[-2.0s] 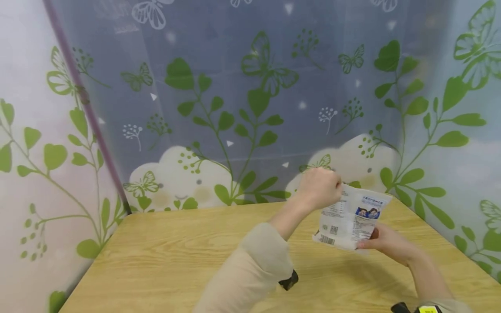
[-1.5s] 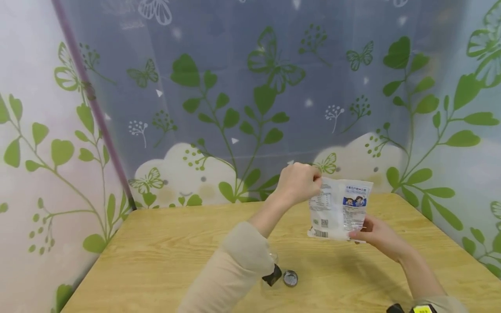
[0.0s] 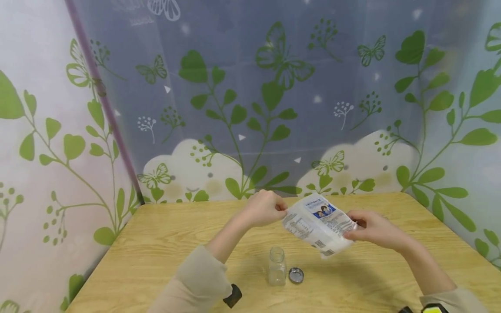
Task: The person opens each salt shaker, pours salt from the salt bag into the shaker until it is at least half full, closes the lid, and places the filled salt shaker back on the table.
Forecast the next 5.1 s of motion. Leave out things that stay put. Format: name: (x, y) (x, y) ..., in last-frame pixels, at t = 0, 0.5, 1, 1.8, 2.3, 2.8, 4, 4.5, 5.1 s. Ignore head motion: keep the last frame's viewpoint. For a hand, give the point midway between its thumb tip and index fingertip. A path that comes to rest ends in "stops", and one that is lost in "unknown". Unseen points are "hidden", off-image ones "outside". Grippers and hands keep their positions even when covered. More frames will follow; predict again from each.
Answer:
white plastic salt bag: (320, 224) (318, 231) (317, 237) (314, 241) (310, 239) (309, 238) (307, 237) stops
left hand: (285, 210) (281, 220) (279, 227) (273, 232) (271, 231) (269, 236) stops
right hand: (336, 226) (336, 231) (336, 231) (332, 229) (329, 227) (328, 225) (325, 221) stops

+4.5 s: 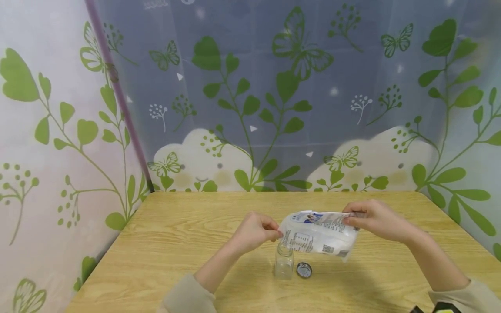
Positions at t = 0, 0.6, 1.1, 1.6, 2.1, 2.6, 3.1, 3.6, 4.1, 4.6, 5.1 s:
white plastic salt bag: (318, 234) (316, 232) (315, 230) (314, 229) stops
right hand: (337, 218) (335, 217) (333, 214) (332, 213) (329, 211) stops

